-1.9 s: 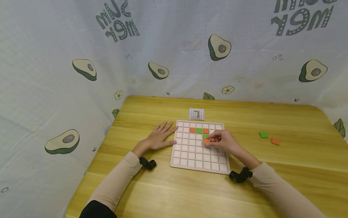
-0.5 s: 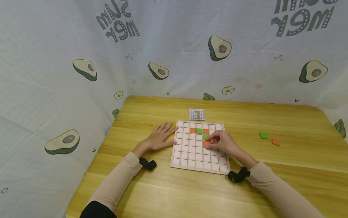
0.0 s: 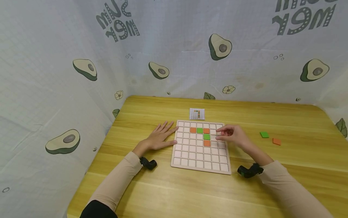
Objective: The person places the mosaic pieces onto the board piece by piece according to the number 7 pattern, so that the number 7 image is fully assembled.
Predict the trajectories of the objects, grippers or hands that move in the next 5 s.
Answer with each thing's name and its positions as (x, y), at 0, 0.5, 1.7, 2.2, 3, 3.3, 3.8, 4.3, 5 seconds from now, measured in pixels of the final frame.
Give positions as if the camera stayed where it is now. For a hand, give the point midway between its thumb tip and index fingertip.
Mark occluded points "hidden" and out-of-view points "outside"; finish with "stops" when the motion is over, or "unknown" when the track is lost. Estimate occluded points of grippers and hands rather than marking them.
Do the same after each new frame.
green square mosaic tile: (264, 134) (264, 134) (264, 134) (265, 134) (265, 134) (264, 133) (257, 133) (240, 139) (215, 146)
right hand: (224, 136) (247, 129) (273, 132) (273, 134) (273, 135) (272, 134) (265, 135) (247, 141) (222, 148)

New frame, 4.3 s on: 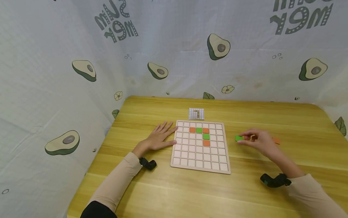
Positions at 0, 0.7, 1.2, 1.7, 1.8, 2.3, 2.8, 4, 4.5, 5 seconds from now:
green square mosaic tile: (239, 138) (214, 145) (208, 149) stops
right hand: (246, 140) (221, 148) (214, 151) (213, 152) (214, 152) (232, 141) (265, 135) (282, 142) (285, 141) (283, 139)

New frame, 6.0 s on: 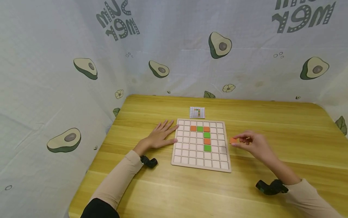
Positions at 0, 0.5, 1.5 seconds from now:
orange square mosaic tile: (234, 141) (220, 147) (208, 155)
right hand: (241, 143) (226, 150) (214, 157)

